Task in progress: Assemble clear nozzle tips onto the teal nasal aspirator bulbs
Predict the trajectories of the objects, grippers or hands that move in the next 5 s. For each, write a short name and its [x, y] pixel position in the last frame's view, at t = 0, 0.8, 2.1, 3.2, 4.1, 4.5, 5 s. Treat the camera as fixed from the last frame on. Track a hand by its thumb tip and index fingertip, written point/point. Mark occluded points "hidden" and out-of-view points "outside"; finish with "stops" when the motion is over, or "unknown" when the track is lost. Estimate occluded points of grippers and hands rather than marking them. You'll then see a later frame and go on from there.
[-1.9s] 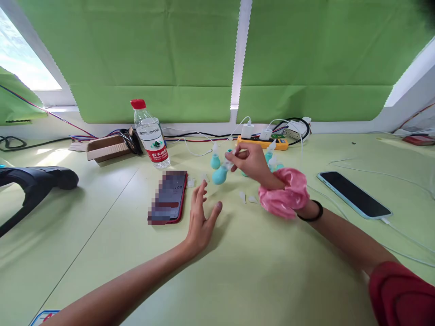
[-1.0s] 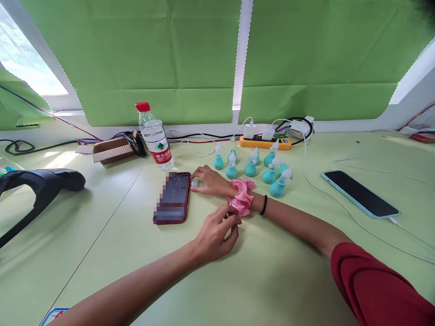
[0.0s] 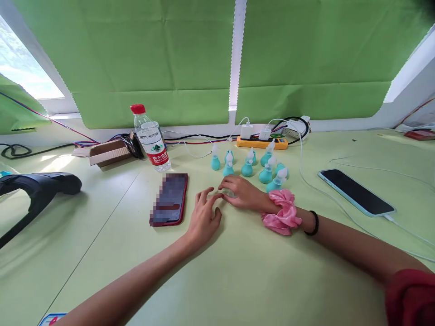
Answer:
clear plastic nozzle collar: hidden [246, 200] [238, 205] stops
left hand: [215, 210]/[224, 199] [226, 203]/[236, 197] [230, 204]/[232, 206] [232, 207]/[237, 205] [230, 210]/[238, 204] [232, 212]/[238, 208] [238, 214]/[239, 205]
right hand: [222, 196]/[219, 193] [244, 207]/[238, 199] [243, 210]/[238, 206] [242, 211]/[239, 207] [240, 212]/[235, 205] [240, 212]/[238, 208] [244, 211]/[242, 215]

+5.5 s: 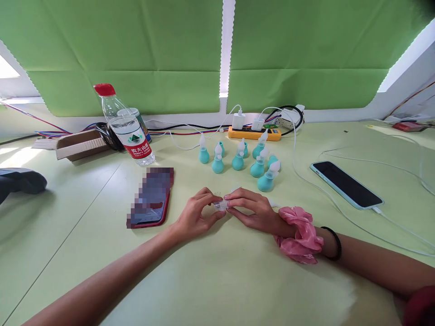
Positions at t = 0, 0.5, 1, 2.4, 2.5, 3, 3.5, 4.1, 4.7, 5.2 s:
teal aspirator bulb: [243, 150] [243, 150] [243, 150] [242, 136] [242, 112] [231, 212] [238, 211] [234, 220] [234, 219] [210, 208]
clear plastic nozzle collar: [221, 206] [222, 207] [221, 206] [213, 193] [213, 192] [210, 194] [221, 207] [220, 217] [215, 202] [222, 201]
left hand: [224, 212]/[225, 204] [226, 214]/[226, 201] [225, 213]/[227, 203] [214, 200]/[213, 192] [213, 199]/[212, 190] [214, 199]/[212, 191] [214, 203]/[207, 219] [215, 207]/[206, 225] [221, 204]/[217, 213] [224, 206]/[221, 200]
right hand: [231, 210]/[228, 210] [231, 211]/[229, 213] [230, 212]/[229, 214] [239, 92]/[240, 99] [245, 93]/[246, 100] [224, 226]/[221, 210] [230, 214]/[230, 210] [225, 238]/[232, 232] [219, 235]/[223, 230] [247, 197]/[245, 199]

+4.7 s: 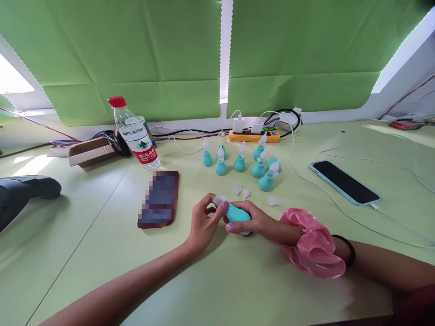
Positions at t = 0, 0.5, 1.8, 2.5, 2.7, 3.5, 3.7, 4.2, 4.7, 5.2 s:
teal aspirator bulb: [238, 216] [215, 207] [219, 215] [220, 217] [220, 217] [210, 190] [211, 175] [213, 180] stops
clear plastic nozzle collar: [220, 201] [226, 200] [227, 207] [229, 210] [228, 210] [222, 179] [215, 166] [212, 170] stops
clear plastic nozzle collar: [237, 190] [237, 190] [237, 190] [237, 190] [237, 190] [237, 190] [237, 190] [234, 198] [232, 203] [230, 205]
translucent nozzle tip: [245, 194] [244, 195] [234, 204] [234, 206] [234, 207] [227, 172] [217, 160] [211, 164] stops
left hand: [225, 203]/[222, 211] [228, 204]/[225, 200] [231, 211]/[230, 206] [231, 212]/[230, 207] [231, 213]/[229, 207] [224, 206]/[213, 191] [226, 211]/[232, 200] [217, 209]/[229, 206] [218, 205]/[225, 202] [226, 202]/[224, 200]
right hand: [225, 230]/[229, 226] [249, 196]/[247, 199] [240, 207]/[232, 202] [240, 209]/[232, 203] [239, 209]/[231, 205] [227, 170]/[230, 174] [214, 158]/[216, 163] [221, 183]/[225, 175] [237, 205]/[228, 203] [231, 208]/[229, 202]

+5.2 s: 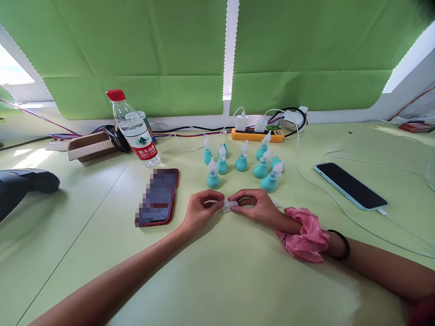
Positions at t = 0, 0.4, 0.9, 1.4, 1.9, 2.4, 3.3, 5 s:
teal aspirator bulb: [224, 151] [224, 151] [224, 151] [224, 151] [224, 151] [224, 151] [224, 151] [230, 140]
left hand: [226, 203]/[224, 200] [226, 204]/[224, 200] [226, 205]/[224, 200] [223, 206]/[220, 196] [232, 210]/[230, 199] [235, 213]/[232, 202] [235, 214]/[232, 202] [228, 209]/[225, 201]
right hand: [232, 209]/[229, 203] [232, 210]/[229, 203] [232, 210]/[230, 203] [234, 208]/[228, 197] [236, 210]/[232, 202] [237, 211]/[233, 208] [237, 211]/[233, 207] [224, 96]/[236, 119]

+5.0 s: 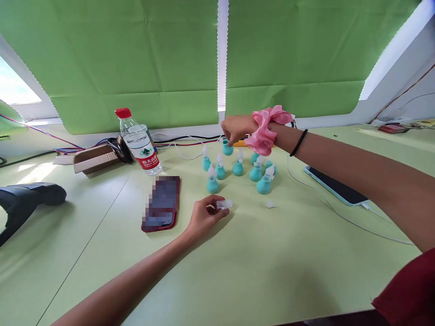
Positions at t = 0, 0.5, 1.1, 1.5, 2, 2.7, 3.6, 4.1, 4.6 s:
teal aspirator bulb: [227, 148] [225, 166] [230, 180] [234, 190] [239, 203] [243, 204] [293, 167] [257, 199] [263, 200]
clear plastic nozzle collar: [224, 205] [223, 204] [222, 205] [219, 197] [222, 202] [225, 205] [268, 165] [239, 194] [241, 193]
translucent nozzle tip: [270, 205] [270, 205] [270, 205] [270, 205] [270, 205] hidden hidden [231, 184] [231, 184]
left hand: [228, 210]/[226, 203] [228, 210]/[224, 203] [228, 210]/[224, 205] [224, 202]/[220, 196] [224, 206]/[222, 199] [231, 208]/[229, 204] [270, 208]/[277, 209] [231, 187]/[232, 182] [230, 186]/[230, 183]
right hand: [220, 110]/[232, 129] [232, 167]/[228, 159] unknown

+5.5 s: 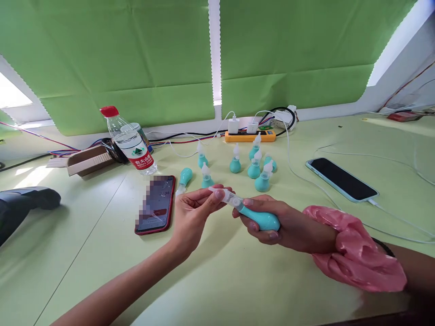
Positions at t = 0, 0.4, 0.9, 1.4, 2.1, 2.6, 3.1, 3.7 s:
teal aspirator bulb with clear tip: [185, 177] [185, 177] [182, 178] [186, 175] [196, 168] hidden hidden hidden
teal aspirator bulb: [261, 218] [258, 221] [246, 186] [219, 233] [230, 190] [231, 191] [230, 187] [230, 188]
clear plastic nozzle collar: [235, 200] [233, 202] [233, 177] [200, 234] [233, 178] [234, 179] [228, 176] [229, 178]
translucent nozzle tip: [223, 194] [220, 194] [226, 173] [189, 236] [234, 172] [236, 174] [228, 172] [229, 173]
left hand: [222, 192]/[227, 191] [221, 196]/[226, 189] [195, 182]/[191, 176] [193, 185]/[191, 184] [193, 167]/[199, 161] [211, 159]/[213, 152] [202, 142]/[203, 137] [211, 216]/[214, 204]
right hand: [242, 202]/[238, 219] [239, 203]/[234, 220] [240, 172]/[238, 175] [216, 241]/[211, 231] [232, 191]/[232, 183] [232, 194]/[231, 188] [230, 193]/[228, 182] [230, 193]/[228, 182]

